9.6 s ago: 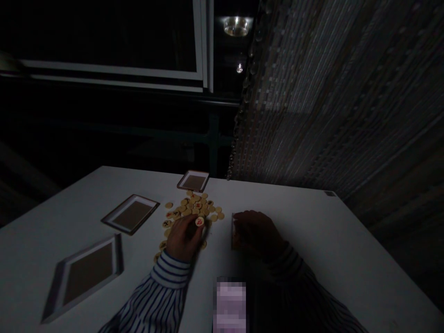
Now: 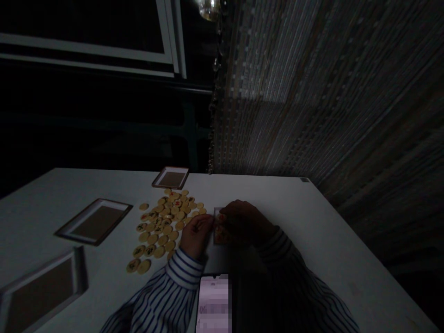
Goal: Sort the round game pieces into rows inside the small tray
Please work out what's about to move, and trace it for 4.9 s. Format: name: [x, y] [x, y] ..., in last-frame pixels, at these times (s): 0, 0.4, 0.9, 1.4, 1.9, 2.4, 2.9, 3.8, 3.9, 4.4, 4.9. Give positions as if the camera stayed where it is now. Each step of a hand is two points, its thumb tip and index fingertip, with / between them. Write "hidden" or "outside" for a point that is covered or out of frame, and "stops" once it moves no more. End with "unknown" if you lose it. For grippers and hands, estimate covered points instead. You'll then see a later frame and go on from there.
left hand: [214, 219]/[211, 218] [214, 220]/[211, 218] [214, 224]/[213, 221] [214, 224]/[213, 221] [214, 225]/[213, 222] [214, 225]/[214, 221] [213, 223]/[213, 221] [211, 228]/[212, 224] [198, 222]/[199, 220] [157, 215]/[158, 211] [153, 218]/[158, 212]
right hand: [224, 223]/[221, 216] [237, 220]/[236, 219] [234, 228]/[237, 228] [235, 230]/[238, 229] [233, 232]/[236, 230] [240, 218]/[236, 216] [241, 212]/[238, 211] [242, 205]/[237, 204] [241, 207]/[236, 205] [211, 212]/[209, 209] [177, 220]/[176, 215]

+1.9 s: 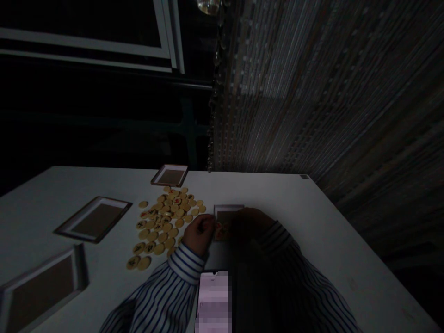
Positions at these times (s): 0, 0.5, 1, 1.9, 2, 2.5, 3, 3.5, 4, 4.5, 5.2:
left hand: [214, 222]/[213, 219] [214, 222]/[214, 218] [213, 220]/[213, 218] [211, 224]/[212, 221] [198, 219]/[199, 217] [157, 212]/[158, 208] [153, 215]/[158, 210] [159, 216]/[162, 209] [166, 218]/[168, 210] [170, 218]/[174, 209] [170, 215]/[172, 213]
right hand: [234, 229]/[236, 227] [240, 214]/[236, 213] [241, 209]/[238, 208] [242, 202]/[237, 201] [241, 203]/[236, 202] [211, 209]/[209, 206] [177, 217]/[176, 213] [178, 218]/[178, 214] [176, 211]/[176, 209] [173, 212]/[175, 212] [175, 222]/[173, 212]

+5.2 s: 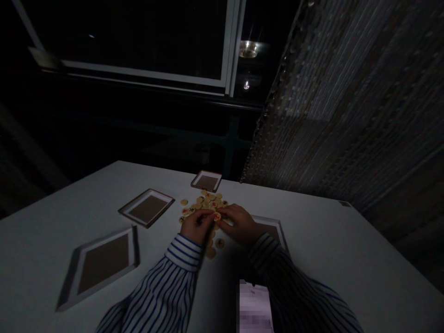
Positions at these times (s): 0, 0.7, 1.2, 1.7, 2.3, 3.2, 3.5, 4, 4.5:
round wooden piece with red character: [217, 216] [224, 225] [226, 232] [227, 233] [229, 236] stops
round wooden piece with black character: hidden hidden hidden hidden [205, 209] [217, 212] [215, 234] [215, 234] [186, 301]
left hand: [214, 214]/[213, 213] [199, 211]/[199, 208] [206, 218]/[207, 212] [209, 215]/[209, 213] [206, 207]/[204, 206] [218, 217]/[215, 211] [220, 218]/[216, 213] [209, 214]/[206, 212] [191, 315]/[196, 287]
right hand: [218, 222]/[215, 212] [225, 229]/[223, 223] [225, 236]/[225, 232] [224, 233]/[222, 225] [226, 227]/[222, 222] [223, 219]/[220, 211] [219, 221]/[215, 214] [227, 215]/[224, 213] [229, 215]/[226, 212]

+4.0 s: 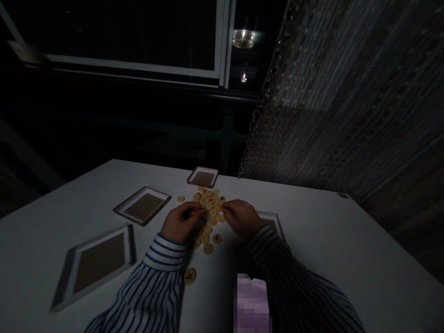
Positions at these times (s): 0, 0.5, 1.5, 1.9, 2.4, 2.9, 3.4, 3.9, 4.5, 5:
round wooden piece with black character: [189, 276] [184, 297] hidden hidden hidden hidden hidden hidden hidden hidden
round wooden piece with red character: hidden hidden hidden hidden [214, 201] [214, 206] [214, 207] [228, 214] [231, 221] hidden
left hand: [205, 210]/[203, 208] [188, 310]/[194, 283] [197, 244]/[203, 244] [196, 206]/[201, 198] [211, 210]/[211, 201] [214, 211]/[215, 202] [215, 210]/[214, 205] [194, 200]/[195, 198] [189, 200]/[190, 197] [199, 204]/[200, 200]
right hand: [224, 210]/[221, 209] [226, 210]/[223, 207] [222, 221]/[224, 219] [211, 216]/[213, 213] [216, 199]/[214, 200] [216, 205]/[212, 202] [215, 212]/[211, 203] [229, 218]/[231, 214] [232, 223]/[235, 222] [223, 221]/[221, 216]

